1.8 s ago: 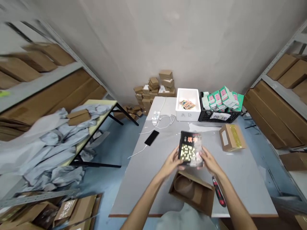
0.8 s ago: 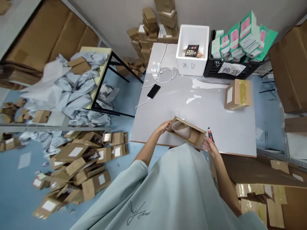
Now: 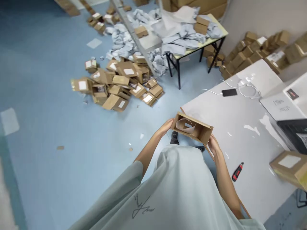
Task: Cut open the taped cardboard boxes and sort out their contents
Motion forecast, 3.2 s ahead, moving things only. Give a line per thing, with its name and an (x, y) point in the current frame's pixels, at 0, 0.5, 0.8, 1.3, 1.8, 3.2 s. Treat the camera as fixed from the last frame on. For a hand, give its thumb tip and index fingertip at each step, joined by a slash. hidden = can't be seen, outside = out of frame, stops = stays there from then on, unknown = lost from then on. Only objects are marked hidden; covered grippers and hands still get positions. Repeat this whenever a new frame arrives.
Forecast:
open empty cardboard box: (193, 128) (130, 102) (133, 108) (133, 108) hidden hidden
left hand: (178, 119)/(179, 120) (112, 106)/(114, 106) (144, 116)/(145, 117) (193, 120)/(192, 119) (244, 152)/(238, 147) outside

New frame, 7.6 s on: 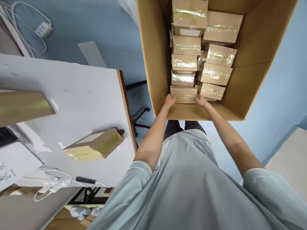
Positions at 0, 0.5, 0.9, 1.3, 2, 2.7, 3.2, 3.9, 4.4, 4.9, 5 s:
taped cardboard box: (183, 95) (183, 96) (194, 87) (153, 100) (101, 164) (98, 163) stops
taped cardboard box: (212, 91) (212, 91) (212, 91) (212, 91) (212, 91) (212, 91) (211, 91) (208, 90) (72, 109) (78, 132) (85, 127)
left hand: (178, 97)/(172, 94) (177, 97)/(172, 95) (178, 93)/(172, 87) (77, 145)/(57, 124) (55, 190)/(64, 183) (167, 111)/(170, 106) (200, 94)/(198, 89) (195, 96)/(189, 86) (19, 150)/outside (45, 150)/(35, 141) (47, 150)/(29, 139)

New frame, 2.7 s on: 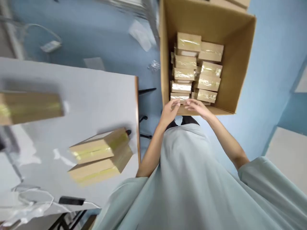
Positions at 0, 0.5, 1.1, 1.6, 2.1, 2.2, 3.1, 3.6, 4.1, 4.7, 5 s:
taped cardboard box: (206, 96) (205, 96) (204, 92) (116, 96) (92, 129) (99, 125) stops
taped cardboard box: (209, 82) (209, 82) (209, 82) (209, 82) (209, 82) (209, 82) (207, 82) (205, 84) (202, 92) outside outside
left hand: (178, 104)/(179, 101) (197, 98)/(195, 95) (195, 96)/(190, 90) (79, 122)/(61, 112) (64, 143)/(55, 136) (70, 141)/(56, 131) (194, 91)/(193, 88) unknown

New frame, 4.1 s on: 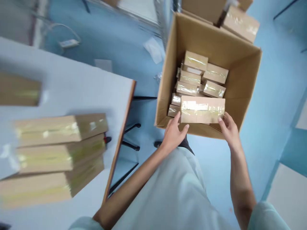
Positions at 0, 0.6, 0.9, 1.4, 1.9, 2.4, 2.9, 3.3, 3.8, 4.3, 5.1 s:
taped cardboard box with white label: (19, 89) (19, 89) (19, 89) (19, 89) (19, 89) (19, 89) (19, 89) (19, 89) (19, 89) (19, 89) (65, 94)
taped cardboard box: (60, 155) (60, 155) (60, 155) (60, 155) (60, 155) (45, 164) outside (18, 163) outside outside outside
taped cardboard box: (53, 184) (53, 184) (53, 184) (53, 184) (53, 184) (49, 184) outside outside outside outside outside
taped cardboard box: (60, 129) (60, 129) (60, 129) (60, 129) (60, 129) (30, 138) outside outside outside outside outside
taped cardboard box: (202, 110) (79, 161) (65, 180) (79, 178) (100, 174) (81, 181) (17, 204) (21, 199) outside outside outside
right hand: (218, 118)/(221, 110) outside outside outside (45, 118)/(72, 104) (26, 152)/(52, 135) outside (55, 159)/(12, 158) outside outside (4, 129)/outside

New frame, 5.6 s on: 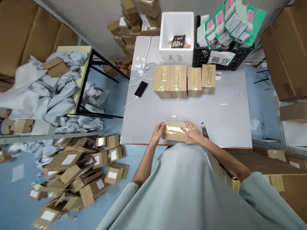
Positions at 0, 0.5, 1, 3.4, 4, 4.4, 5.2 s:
left hand: (164, 123)/(165, 122) (165, 139)/(167, 132) (164, 131)/(166, 128) (167, 136)/(169, 130) (168, 130)/(169, 128) (165, 132)/(167, 131) (158, 128)/(158, 126)
right hand: (186, 142)/(181, 127) (189, 142)/(193, 131) (185, 131)/(188, 129) (192, 134)/(190, 128) (191, 132)/(190, 128) (190, 136)/(190, 131) (186, 130)/(186, 130)

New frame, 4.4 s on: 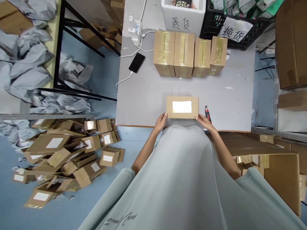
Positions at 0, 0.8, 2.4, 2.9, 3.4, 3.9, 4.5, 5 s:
taped cardboard box with white label: (182, 107) (175, 111) (186, 108) (174, 109) (168, 108) (162, 107) (176, 107) (179, 108)
left hand: (167, 113)/(168, 113) (160, 108)/(159, 107) (173, 104)/(169, 102) (161, 104)/(160, 107) unknown
right hand: (195, 118)/(193, 113) (191, 111)/(190, 111) (203, 107)/(202, 108) (192, 108)/(190, 110) (180, 112)/(178, 109) (177, 110)/(177, 107) (187, 108)/(187, 105) (190, 119)/(192, 112)

